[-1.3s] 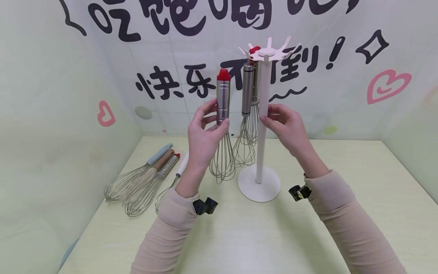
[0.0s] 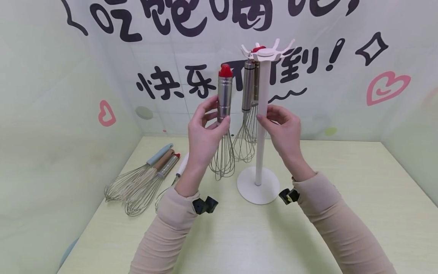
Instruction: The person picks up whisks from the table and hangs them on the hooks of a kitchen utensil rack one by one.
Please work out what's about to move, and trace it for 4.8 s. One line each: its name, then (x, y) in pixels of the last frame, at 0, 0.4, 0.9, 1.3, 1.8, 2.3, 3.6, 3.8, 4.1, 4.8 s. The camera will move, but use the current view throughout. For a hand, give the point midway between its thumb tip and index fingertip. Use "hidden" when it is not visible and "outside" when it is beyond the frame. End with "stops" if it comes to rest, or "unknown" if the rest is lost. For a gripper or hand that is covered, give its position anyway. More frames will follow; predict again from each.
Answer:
large steel whisk with red cap: (224, 119) (224, 116) (225, 110) (226, 105) (226, 103) (220, 103) (211, 101) (217, 102) (225, 104) (240, 108)
left hand: (218, 107) (218, 104) (219, 99) (221, 94) (223, 92) (219, 90) (215, 89) (219, 91) (224, 94) (234, 102)

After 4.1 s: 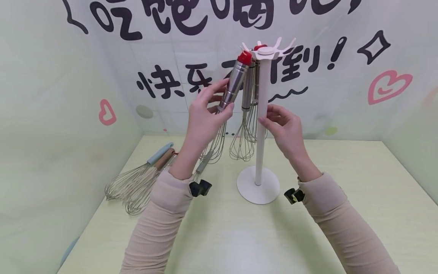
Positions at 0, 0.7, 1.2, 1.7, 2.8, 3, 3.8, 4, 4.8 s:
large steel whisk with red cap: (226, 104) (240, 107) (245, 108) stops
left hand: (224, 93) (234, 101) (234, 109) (217, 114) (200, 139) (198, 143) (196, 155) (196, 157) (197, 162)

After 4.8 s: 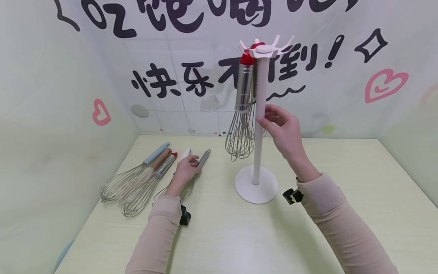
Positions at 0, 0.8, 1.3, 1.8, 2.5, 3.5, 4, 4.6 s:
slim steel whisk with wire loop: (196, 170) (197, 168) (200, 160) (203, 151) (206, 142) (206, 127) (210, 119) (213, 114)
left hand: (194, 162) (194, 164) (196, 155) (199, 146) (202, 134) (202, 118) (205, 111) (208, 106)

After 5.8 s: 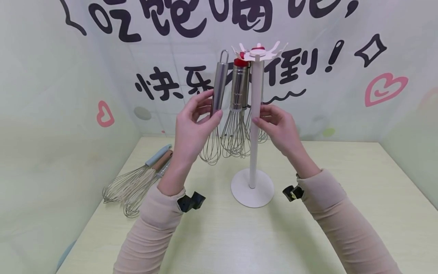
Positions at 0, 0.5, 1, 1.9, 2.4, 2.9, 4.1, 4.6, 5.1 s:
slim steel whisk with wire loop: (216, 110) (218, 111) (227, 119) (230, 120) (233, 122) (235, 118) stops
white-handled whisk: hidden hidden hidden hidden hidden hidden (187, 160) (187, 160) (180, 170)
left hand: (211, 102) (214, 102) (221, 107) (224, 113) (225, 117) (209, 122) (182, 152) (179, 159) (177, 164)
right hand: (248, 115) (246, 117) (247, 119) (248, 119) (256, 112) (268, 99) (280, 64) (274, 55) (271, 53)

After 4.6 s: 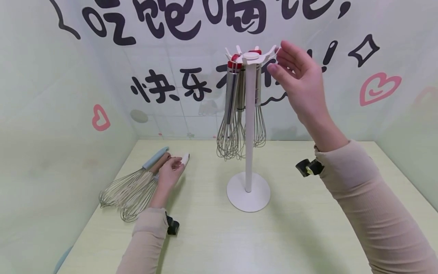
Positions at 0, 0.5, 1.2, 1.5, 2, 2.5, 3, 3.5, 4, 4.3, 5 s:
white-handled whisk: (182, 164) (177, 173) (176, 175) (176, 175) (176, 175) (178, 173) (181, 165) (184, 157) (188, 148) (190, 143) (195, 136)
left hand: (176, 161) (174, 167) (172, 170) (172, 172) (171, 172) (173, 169) (178, 158) (184, 148) (188, 138) (189, 131) (196, 123)

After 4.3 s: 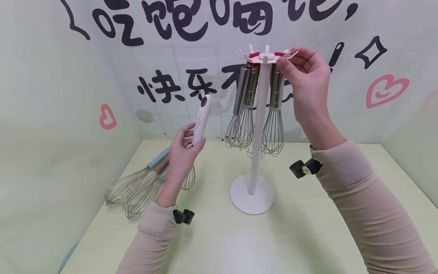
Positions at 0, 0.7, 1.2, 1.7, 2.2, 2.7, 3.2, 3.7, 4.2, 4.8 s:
white-handled whisk: (196, 142) (201, 135) (204, 129) (208, 122) (213, 117) (218, 113) (219, 113) (223, 116) (227, 116) (228, 115)
left hand: (194, 131) (201, 123) (205, 116) (207, 108) (213, 102) (218, 99) (219, 99) (224, 102) (226, 107) (225, 116)

